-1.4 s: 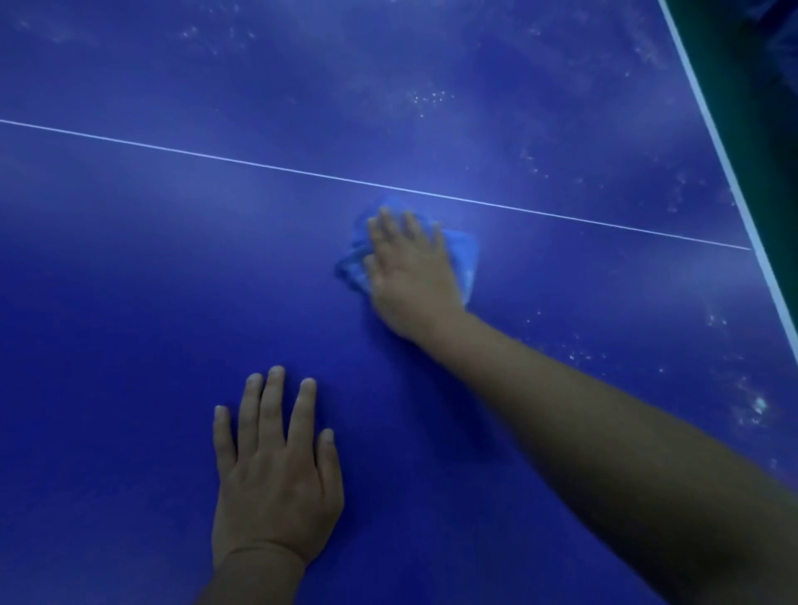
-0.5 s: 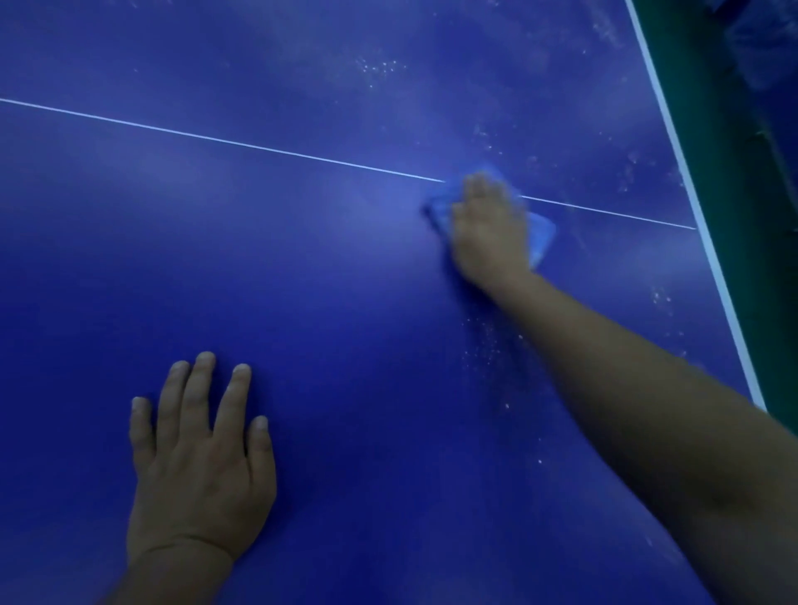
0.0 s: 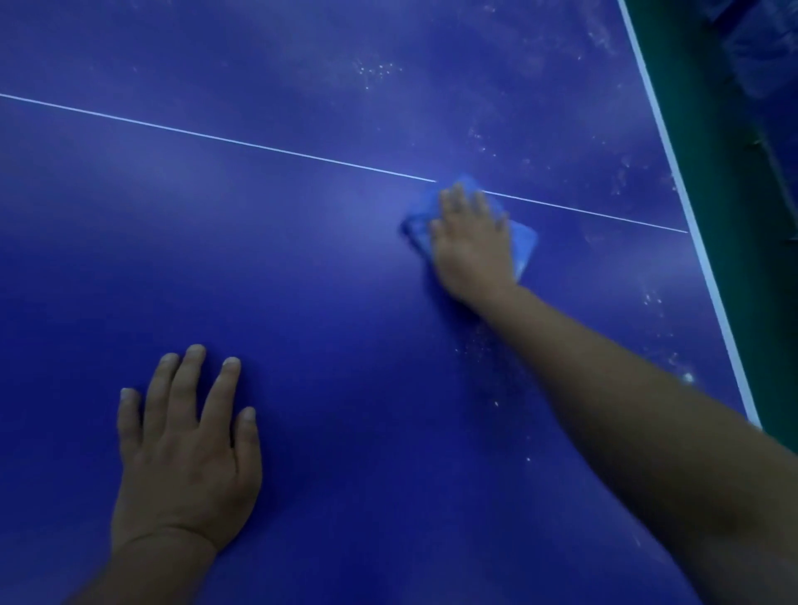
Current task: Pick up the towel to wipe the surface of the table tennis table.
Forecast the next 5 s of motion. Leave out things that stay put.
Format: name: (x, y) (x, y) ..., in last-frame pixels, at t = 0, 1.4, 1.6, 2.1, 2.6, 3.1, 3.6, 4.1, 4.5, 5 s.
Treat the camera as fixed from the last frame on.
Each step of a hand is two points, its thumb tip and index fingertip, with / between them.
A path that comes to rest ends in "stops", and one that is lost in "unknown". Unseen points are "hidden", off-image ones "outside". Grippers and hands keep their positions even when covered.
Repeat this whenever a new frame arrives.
blue cleaning towel: (469, 232) (523, 373) (530, 338) (535, 532) outside (551, 550) (762, 536) outside (777, 519) (685, 599)
left hand: (246, 410)/(223, 366) (244, 411)/(222, 364) (247, 408)/(224, 360) (258, 442)/(223, 384) outside/(319, 559) outside/(362, 597) outside/(514, 592) outside/(516, 590) outside/(515, 589) outside/(523, 590)
right hand: (440, 225)/(451, 191) (496, 396)/(475, 352) (500, 356)/(485, 317) (525, 581)/(482, 527) outside/(501, 583) (517, 574)/(509, 506) (730, 529)/(722, 482) outside/(791, 484) (769, 530)/(770, 496) outside/(650, 567)

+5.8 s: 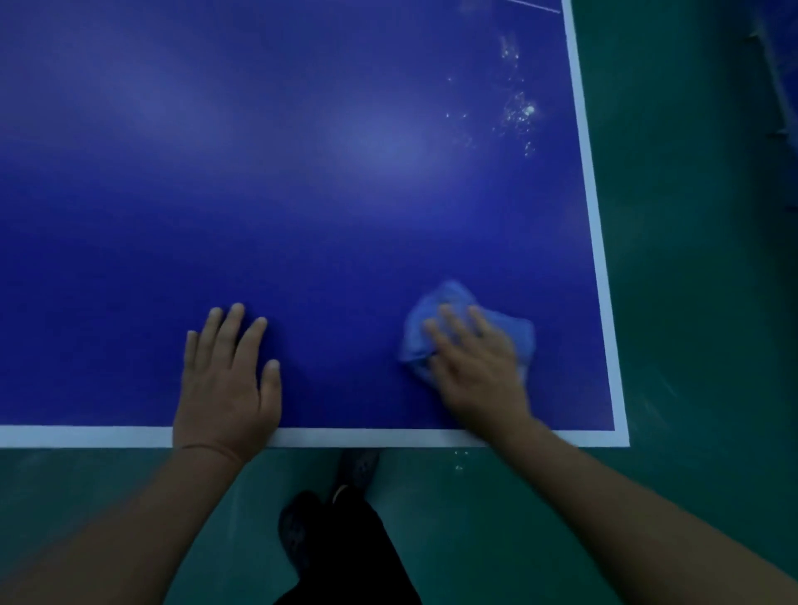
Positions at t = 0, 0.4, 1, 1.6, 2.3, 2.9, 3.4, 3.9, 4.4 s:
blue cleaning towel: (465, 338) (521, 377) (575, 306) (504, 214) (424, 123) (412, 91) (423, 71) (328, 64) (419, 0)
left hand: (271, 359)/(254, 322) (270, 359)/(253, 319) (355, 329)/(338, 297) (443, 245)/(398, 227) (432, 247)/(393, 236) (482, 217)/(428, 237) (471, 233)/(429, 251) (475, 225)/(432, 241) (477, 226)/(433, 242)
right hand: (436, 357)/(435, 331) (488, 391)/(489, 354) (545, 305)/(544, 281) (487, 241)/(464, 218) (418, 141)/(391, 132) (416, 111)/(383, 114) (431, 94)/(401, 97) (330, 88)/(295, 84) (414, 16)/(383, 8)

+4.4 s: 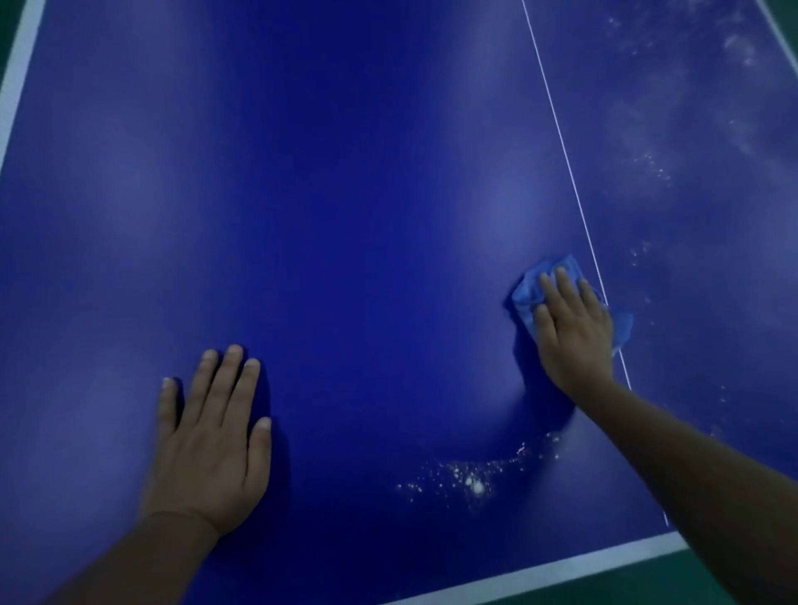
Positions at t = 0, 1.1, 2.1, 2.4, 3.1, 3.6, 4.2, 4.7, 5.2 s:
blue cleaning towel: (567, 309) (432, 467) (547, 455) (511, 456) (473, 574) (391, 409) (622, 548) (420, 542) (409, 524)
right hand: (542, 305)/(545, 275) (409, 496)/(391, 445) (528, 433)/(552, 406) (487, 424)/(512, 395) outside/(432, 558) (347, 405)/(364, 368) (636, 537)/(637, 513) (393, 545)/(386, 510) (371, 523)/(369, 501)

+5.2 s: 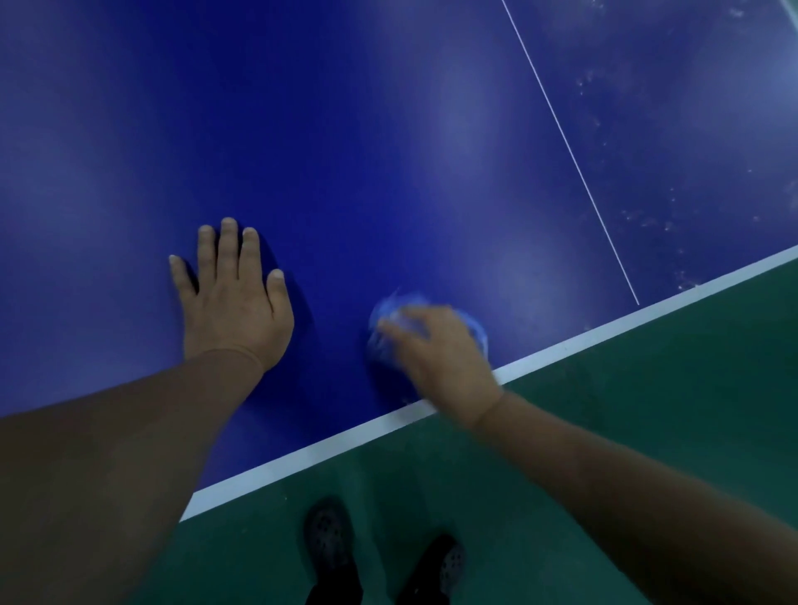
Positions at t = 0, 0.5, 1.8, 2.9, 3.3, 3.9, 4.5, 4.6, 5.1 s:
blue cleaning towel: (424, 334) (416, 384) (513, 201) (641, 282) (783, 282) (548, 279) (624, 224) (579, 242) (660, 233)
left hand: (272, 270)/(240, 229) (271, 270)/(239, 229) (494, 293)/(468, 251) (518, 290)/(480, 259) (516, 292)/(478, 261) (510, 289)/(473, 254) (515, 289)/(479, 259) stops
right hand: (391, 341)/(385, 327) (403, 410)/(381, 393) (498, 189)/(499, 168) (632, 266)/(617, 250) (783, 278)/(763, 278) (530, 294)/(524, 257) (619, 204)/(617, 187) (566, 235)/(554, 216) (652, 219)/(650, 204)

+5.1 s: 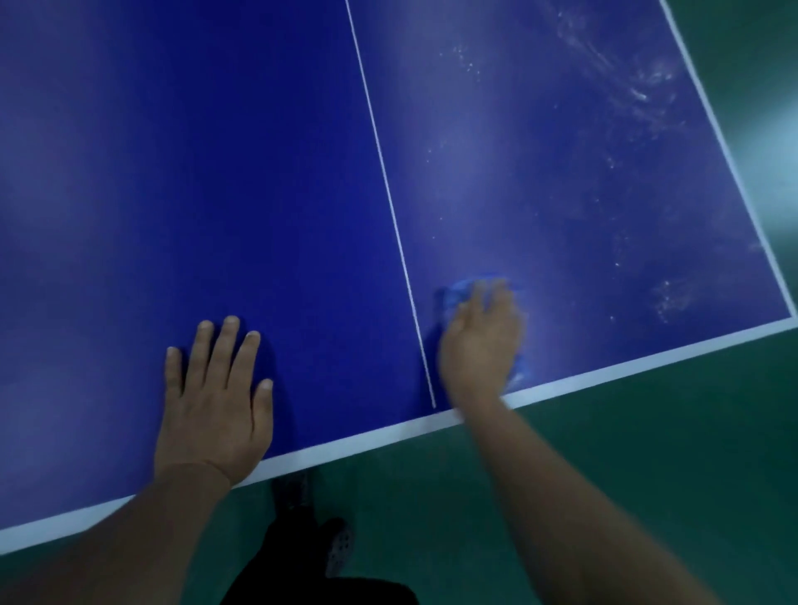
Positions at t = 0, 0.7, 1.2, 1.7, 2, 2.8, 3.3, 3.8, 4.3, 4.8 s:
blue cleaning towel: (484, 324) (461, 355) (457, 320) (526, 171) (441, 221) (551, 205) (395, 165) (411, 141) (391, 75) (377, 5)
left hand: (262, 378)/(243, 335) (347, 365)/(304, 331) (368, 357)/(330, 325) (368, 358)/(332, 328) (370, 360)/(333, 330) (347, 279)/(318, 250) (309, 129)/(282, 100) (314, 125)/(288, 110) (312, 131)/(289, 117) (311, 134)/(288, 119)
right hand: (472, 309)/(482, 290) (443, 362)/(434, 331) (433, 325)/(424, 293) (514, 156)/(519, 142) (424, 225)/(410, 200) (536, 189)/(540, 172) (374, 171)/(360, 155) (392, 151)/(375, 138) (373, 83)/(356, 71) (357, 4)/outside

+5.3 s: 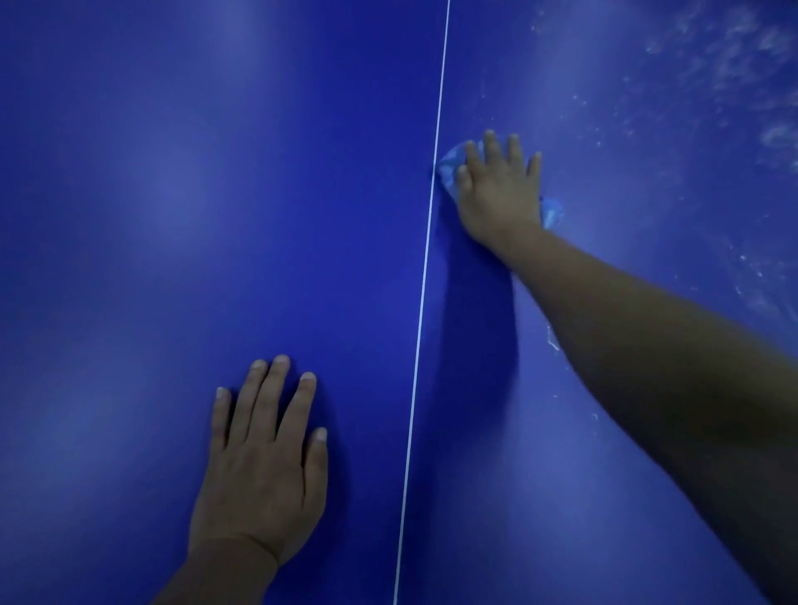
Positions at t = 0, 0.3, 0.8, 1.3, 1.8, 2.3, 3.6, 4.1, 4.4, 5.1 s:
blue cleaning towel: (494, 190) (519, 190) (582, 193) (607, 192) (501, 282) (532, 312) (557, 173) (574, 302) (537, 363) outside
left hand: (315, 430)/(303, 380) (316, 429)/(302, 379) (317, 430)/(301, 380) (317, 426)/(299, 379) (319, 427)/(303, 380) (319, 423)/(301, 381) (321, 422)/(299, 377) (323, 424)/(298, 377) (326, 434)/(296, 378) outside
right hand: (468, 168)/(476, 142) (497, 171)/(503, 146) (560, 166)/(571, 153) (589, 168)/(595, 150) (472, 296)/(453, 270) (506, 327)/(481, 300) (529, 163)/(527, 155) (545, 307)/(524, 277) (502, 369)/(484, 330) outside

